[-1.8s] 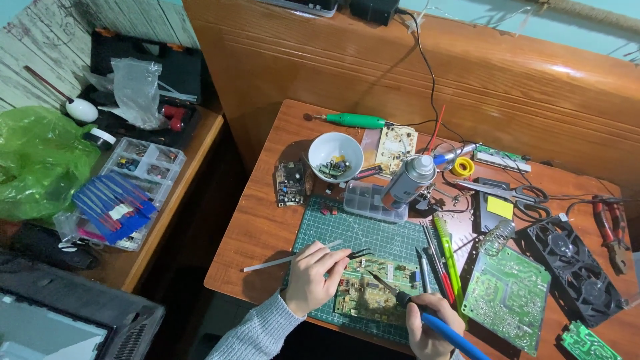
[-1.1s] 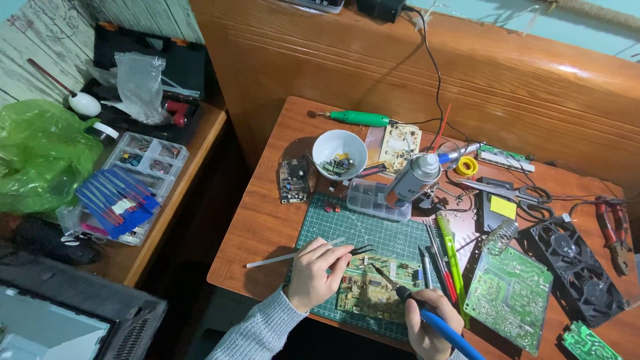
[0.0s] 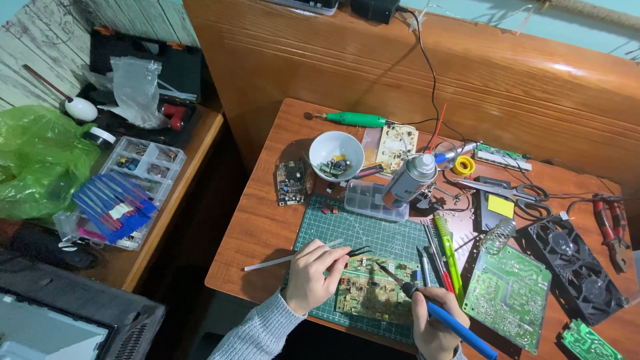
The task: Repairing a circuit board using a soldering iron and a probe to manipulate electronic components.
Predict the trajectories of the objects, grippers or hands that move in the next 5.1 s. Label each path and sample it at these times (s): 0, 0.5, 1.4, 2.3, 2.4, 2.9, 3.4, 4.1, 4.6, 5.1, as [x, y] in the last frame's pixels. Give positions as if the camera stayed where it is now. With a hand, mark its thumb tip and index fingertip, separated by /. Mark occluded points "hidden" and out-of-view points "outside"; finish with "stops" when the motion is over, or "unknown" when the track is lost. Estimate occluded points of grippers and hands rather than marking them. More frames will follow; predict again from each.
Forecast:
black curved tweezers: [351, 252] [351, 252] [352, 253] [353, 266] [362, 271] [364, 268] [362, 266] stops
left hand: [346, 257]/[349, 249] [346, 256]/[349, 249] [346, 257]/[349, 249] [348, 274]/[343, 271] [356, 279]/[348, 273] [359, 275]/[350, 269] stops
right hand: [418, 292]/[421, 289] [410, 296]/[410, 292] [411, 296]/[413, 294] [427, 301]/[427, 301] [430, 301]/[429, 301] [427, 299]/[425, 301] [426, 298]/[426, 300] [431, 299]/[431, 300] [428, 300]/[428, 301] [424, 301]/[425, 303]

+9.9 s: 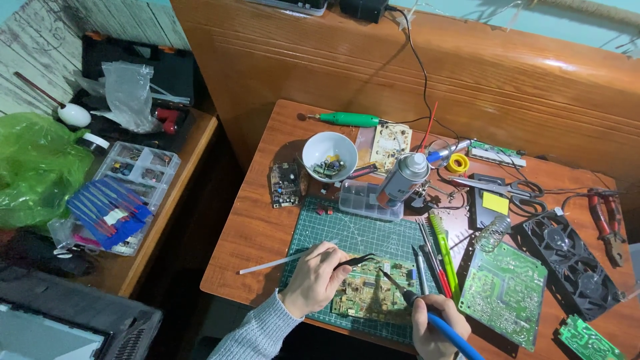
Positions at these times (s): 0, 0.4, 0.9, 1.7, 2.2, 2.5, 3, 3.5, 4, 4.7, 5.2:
blue-handled soldering iron: [431, 318] [432, 319] [430, 320] [444, 317] [447, 317] [446, 316] [445, 316] [443, 319] [449, 320] [455, 322] [458, 315]
black curved tweezers: [352, 261] [352, 261] [352, 262] [366, 264] [368, 247] [368, 254] [356, 257] [351, 265] [355, 248] [371, 275] [382, 293]
tan and green circuit board: [372, 288] [372, 288] [372, 288] [372, 288] [375, 290] [375, 287] [377, 279] [375, 280] [371, 274] stops
left hand: [347, 269]/[343, 265] [347, 269]/[343, 265] [346, 270]/[343, 266] [372, 274]/[365, 257] [369, 272]/[357, 254] [369, 267]/[354, 251] [366, 280]/[348, 255] [353, 279]/[341, 270] [349, 259]/[349, 249] [368, 284]/[365, 274] [369, 294]/[369, 291]
right hand: [419, 300]/[419, 301] [424, 302]/[423, 302] [417, 301]/[417, 302] [438, 302]/[438, 300] [441, 302]/[438, 299] [440, 302]/[437, 300] [439, 302]/[437, 299] [438, 304]/[436, 300] [446, 307]/[443, 303] [458, 313]/[455, 307] [460, 308]/[458, 300]

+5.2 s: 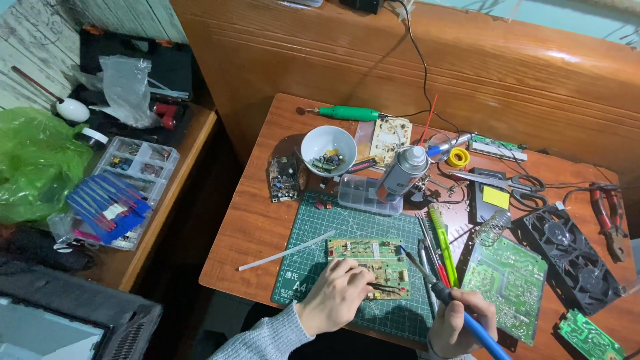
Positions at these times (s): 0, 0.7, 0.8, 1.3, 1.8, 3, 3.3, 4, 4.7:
blue-handled soldering iron: [458, 309] [456, 296] [459, 297] [456, 297] [456, 297] [449, 297] [447, 285] [442, 284] [437, 281]
black curved tweezers: [382, 287] [374, 277] [374, 276] [374, 277] [373, 277] [349, 250] [351, 248] [354, 248] [356, 253]
left hand: [369, 288]/[368, 285] [365, 281]/[363, 276] [367, 279]/[365, 275] [368, 275]/[364, 281] [365, 272]/[364, 282] [344, 251]/[346, 251] [343, 246]/[345, 250] [347, 254]/[348, 251] [345, 256]/[348, 256]
right hand: [460, 302]/[458, 295] [452, 283]/[450, 279] [452, 283]/[450, 279] [451, 284]/[448, 278] [450, 283]/[450, 278] [439, 279]/[435, 276] [429, 262]/[429, 269] [424, 264]/[425, 272] [414, 261]/[417, 270]

